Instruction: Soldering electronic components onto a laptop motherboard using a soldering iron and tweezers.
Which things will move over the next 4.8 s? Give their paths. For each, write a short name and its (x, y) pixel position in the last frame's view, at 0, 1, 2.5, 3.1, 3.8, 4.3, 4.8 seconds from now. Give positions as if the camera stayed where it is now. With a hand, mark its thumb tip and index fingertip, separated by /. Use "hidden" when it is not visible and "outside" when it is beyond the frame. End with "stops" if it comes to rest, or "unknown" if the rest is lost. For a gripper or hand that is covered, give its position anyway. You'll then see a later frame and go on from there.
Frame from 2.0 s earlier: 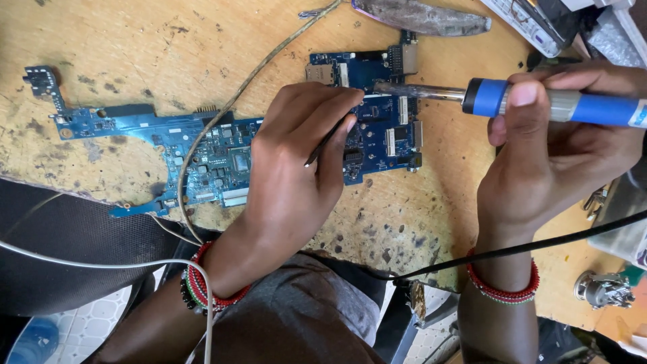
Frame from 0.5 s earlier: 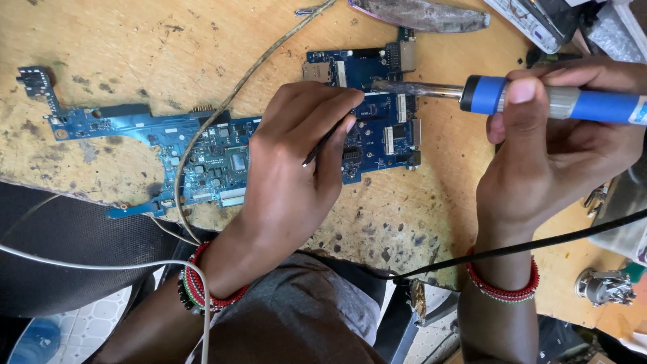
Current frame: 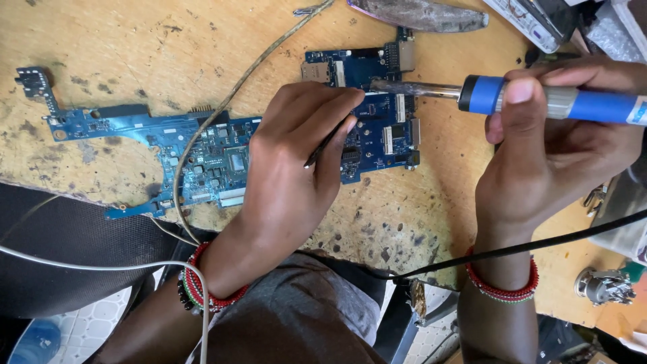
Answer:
blue-handled soldering iron: (497, 95) (496, 95) (497, 95) (503, 94) (501, 98) (497, 100) (515, 103)
right hand: (527, 71)/(549, 87) (526, 72)/(549, 88) (527, 71)/(548, 87) (539, 73)/(552, 87) (539, 76)/(554, 90) (537, 83)/(555, 93) (554, 83)/(568, 98)

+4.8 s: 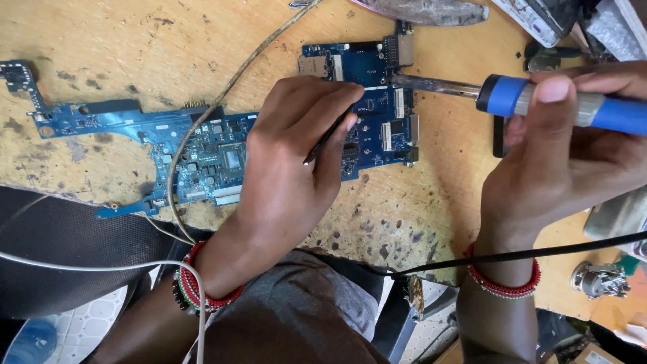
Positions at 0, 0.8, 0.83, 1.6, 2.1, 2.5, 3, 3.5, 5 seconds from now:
blue-handled soldering iron: (518, 97) (514, 96) (515, 95) (516, 97) (510, 98) (512, 102) (515, 102) (511, 101) (529, 73)
right hand: (558, 77)/(572, 92) (556, 78)/(572, 92) (558, 78)/(571, 92) (558, 84)/(567, 96) (553, 81)/(564, 93) (553, 92)/(566, 98) (557, 92)/(569, 94) (553, 90)/(566, 92) (570, 39)/(562, 68)

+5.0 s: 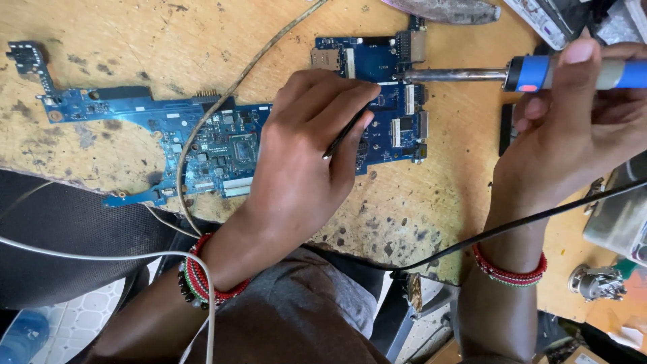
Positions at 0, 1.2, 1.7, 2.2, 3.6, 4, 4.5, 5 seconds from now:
blue-handled soldering iron: (544, 74) (546, 85) (543, 90) (535, 94) (537, 99) (531, 98) (532, 96) (533, 91)
right hand: (588, 41)/(577, 70) (600, 70)/(587, 80) (596, 73)/(585, 85) (586, 76)/(583, 86) (588, 88)/(584, 100) (580, 87)/(580, 93) (571, 78)/(579, 91) (564, 62)/(580, 81)

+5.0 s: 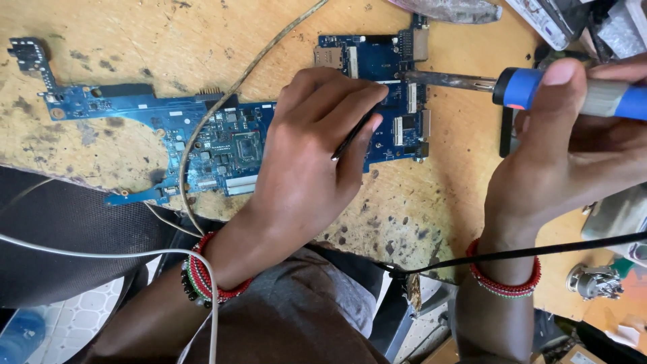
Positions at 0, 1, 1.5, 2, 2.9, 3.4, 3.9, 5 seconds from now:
blue-handled soldering iron: (538, 90) (527, 70) (516, 46) (511, 44) (549, 76) (540, 68) stops
right hand: (569, 61)/(585, 80) (550, 30)/(571, 51) (529, 2)/(568, 14) (521, 3)/(566, 4) (613, 51)/(597, 64) (605, 37)/(593, 53) (607, 33)/(595, 52) (604, 39)/(599, 57)

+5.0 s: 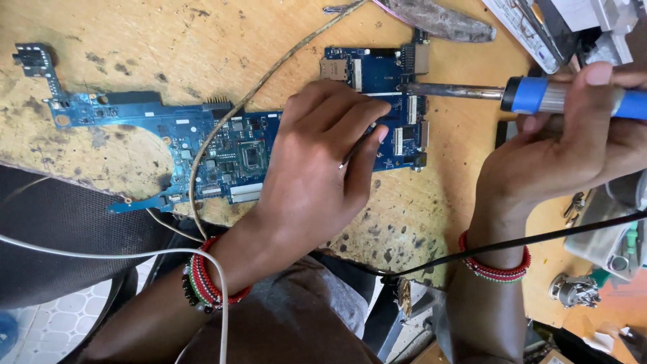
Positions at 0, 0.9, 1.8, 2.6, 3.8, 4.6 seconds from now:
blue-handled soldering iron: (542, 96) (538, 98) (527, 107) (516, 77) (512, 74) (498, 67)
right hand: (597, 72)/(592, 88) (578, 72)/(577, 99) (566, 84)/(569, 105) (526, 48)/(563, 51) (515, 39)/(548, 44) (493, 33)/(530, 35)

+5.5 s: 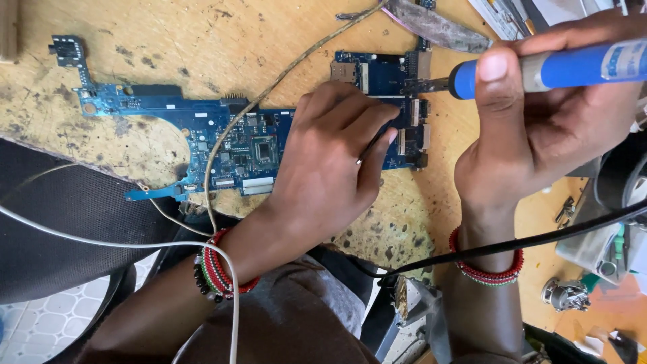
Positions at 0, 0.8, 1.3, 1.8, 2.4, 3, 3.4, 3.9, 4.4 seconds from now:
right hand: (495, 51)/(522, 52) (509, 50)/(525, 59) (516, 54)/(538, 54) (514, 57)/(540, 52) (517, 53)/(534, 60) (515, 56)/(537, 60) (516, 55)/(531, 61) (516, 55)/(532, 64) (516, 55)/(533, 58)

